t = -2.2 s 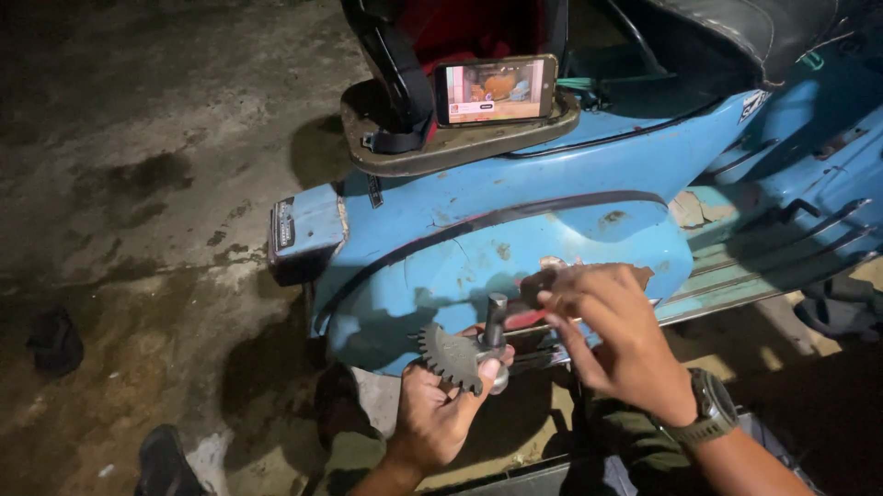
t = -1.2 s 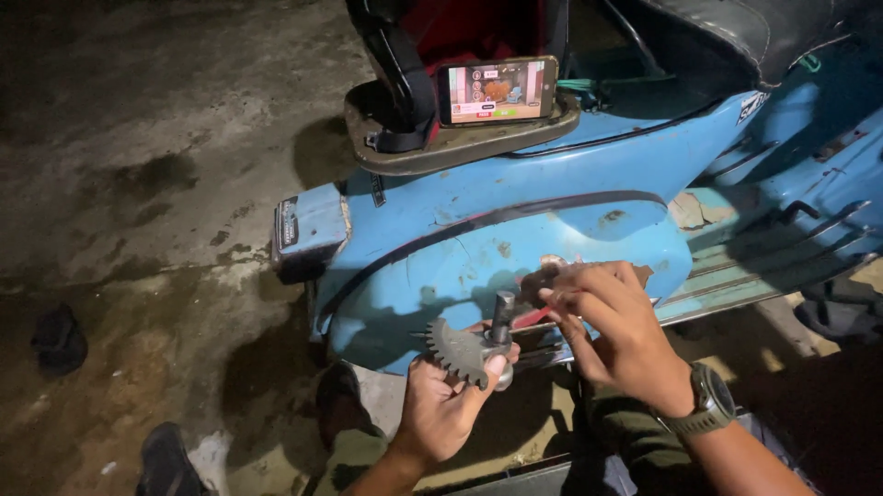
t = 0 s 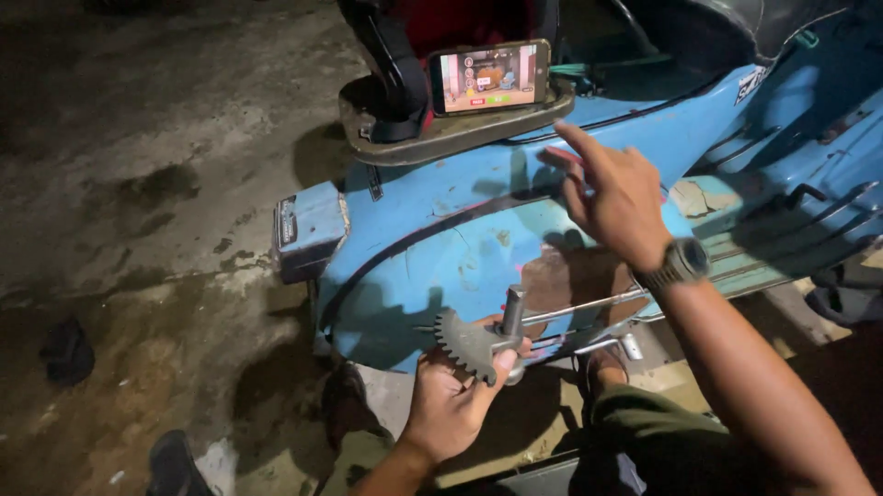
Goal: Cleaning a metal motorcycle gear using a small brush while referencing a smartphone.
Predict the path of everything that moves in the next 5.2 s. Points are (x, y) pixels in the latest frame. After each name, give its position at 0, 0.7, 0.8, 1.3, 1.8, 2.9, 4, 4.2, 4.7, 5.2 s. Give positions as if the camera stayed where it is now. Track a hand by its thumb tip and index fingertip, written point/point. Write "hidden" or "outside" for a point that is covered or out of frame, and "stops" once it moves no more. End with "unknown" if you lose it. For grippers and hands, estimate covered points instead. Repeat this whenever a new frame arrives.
metal sector gear with shaft: (483, 343) (460, 340) (455, 337) (477, 333) (478, 334) (474, 342) (469, 351) (468, 353) (470, 359) (470, 360)
small red-handled brush: (571, 163) (572, 162) (563, 227) (554, 347) (547, 326) (558, 315) (553, 325) (554, 325) (563, 317) (557, 330)
left hand: (510, 356)/(515, 323) (489, 354)/(493, 316) (485, 351)/(491, 317) (505, 344)/(520, 339) (504, 349)/(519, 330) (504, 360)/(477, 294) (495, 368)/(465, 301) (500, 371)/(471, 298) (503, 375)/(476, 300) (502, 376)/(469, 304)
right hand: (571, 172)/(560, 128) (565, 183)/(557, 131) (564, 251)/(533, 196) (560, 355)/(534, 292) (567, 332)/(539, 304) (575, 316)/(551, 292) (571, 322)/(544, 296) (571, 321)/(548, 293) (580, 312)/(553, 281) (572, 321)/(545, 294)

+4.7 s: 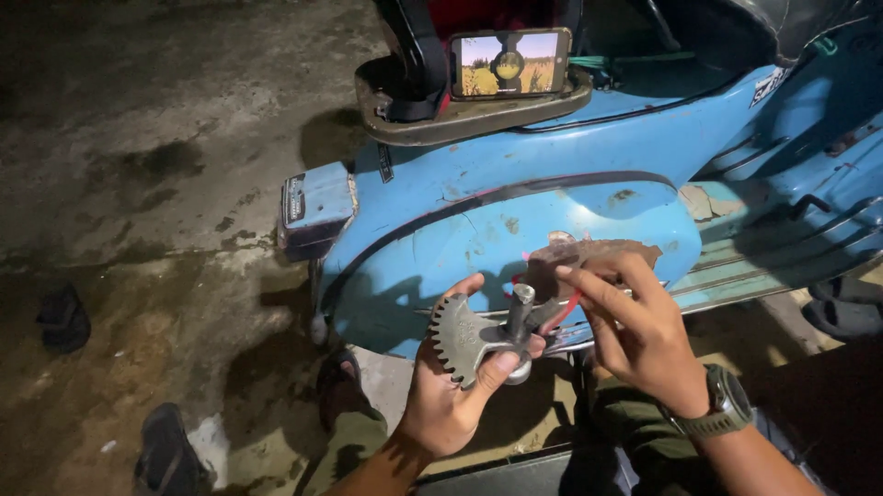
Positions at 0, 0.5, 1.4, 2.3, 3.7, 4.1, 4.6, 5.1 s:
right hand: (588, 299)/(563, 266) (579, 307)/(555, 278) (586, 305)/(561, 274) (582, 309)/(557, 278) (583, 312)/(556, 280) (579, 316)/(553, 286) (586, 307)/(559, 275) (597, 297)/(566, 266)

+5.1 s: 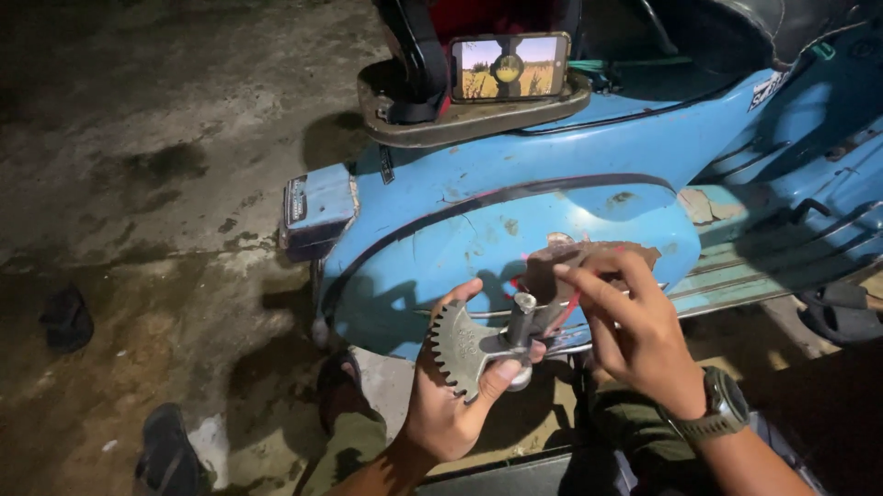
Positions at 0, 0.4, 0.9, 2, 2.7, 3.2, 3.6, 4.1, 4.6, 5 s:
small red-handled brush: (573, 302) (562, 315) (572, 300) (565, 318) (577, 295) (570, 311) (578, 300) (568, 311) stops
right hand: (595, 297)/(565, 265) (577, 312)/(552, 279) (594, 297)/(560, 264) (585, 309)/(549, 280) (586, 296)/(566, 263) (582, 307)/(557, 276) (592, 296)/(565, 263) (581, 309)/(557, 272) stops

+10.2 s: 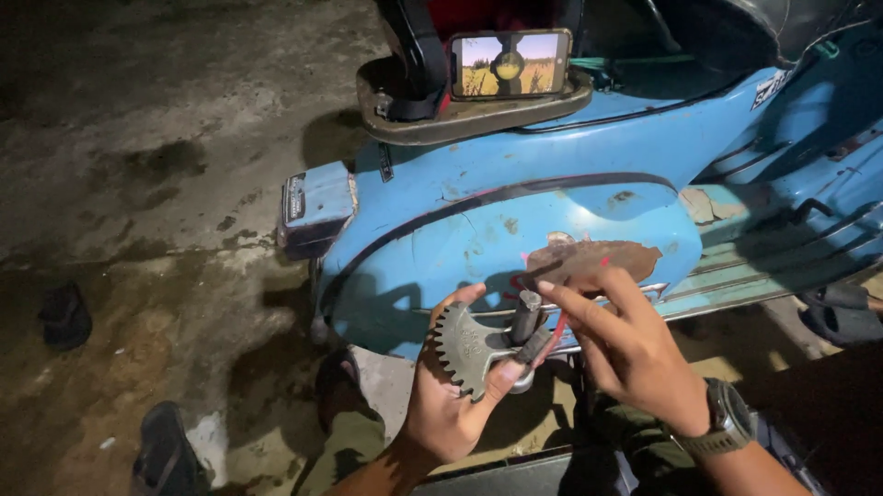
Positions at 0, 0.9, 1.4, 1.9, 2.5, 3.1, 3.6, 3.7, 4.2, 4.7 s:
metal sector gear with shaft: (481, 343) (468, 334) (459, 335) (457, 335) (450, 335) (454, 338) (444, 341) (444, 341) (447, 340) (469, 330)
small red-handled brush: (561, 321) (611, 189) (586, 130) (580, 136) (574, 133) (541, 138) (518, 124) (519, 124) (544, 133) (585, 250)
left hand: (511, 362)/(482, 291) (501, 350)/(475, 283) (494, 351)/(465, 282) (491, 350)/(463, 281) (487, 351)/(458, 282) (490, 355)/(460, 283) (481, 354)/(450, 284) (479, 355)/(449, 285) (483, 358)/(454, 285) (500, 346)/(471, 286)
right hand: (576, 320)/(548, 282) (601, 154)/(593, 116) (587, 123)/(563, 59) (583, 125)/(551, 73) (555, 145)/(547, 67) (505, 147)/(499, 78) (483, 132)/(473, 73) (482, 134)/(475, 72) (512, 147)/(504, 78) (565, 270)/(560, 244)

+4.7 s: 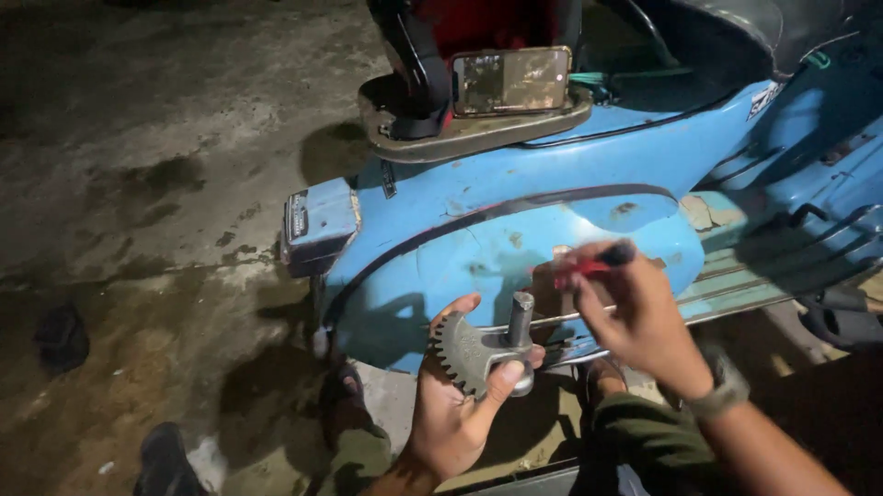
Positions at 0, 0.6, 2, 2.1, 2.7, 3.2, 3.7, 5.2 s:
small red-handled brush: (593, 266) (571, 323) stops
left hand: (513, 365)/(481, 304) (526, 356)/(498, 299) (526, 365)/(498, 302) (525, 364)/(499, 304) (520, 364)/(495, 304) (521, 365)/(495, 303) (519, 366)/(493, 304) (517, 363)/(486, 303)
right hand: (574, 285)/(569, 260) (578, 324)/(567, 278) (582, 323)/(564, 274) (581, 324)/(562, 274) (580, 329)/(561, 280) (584, 331)/(556, 293) stops

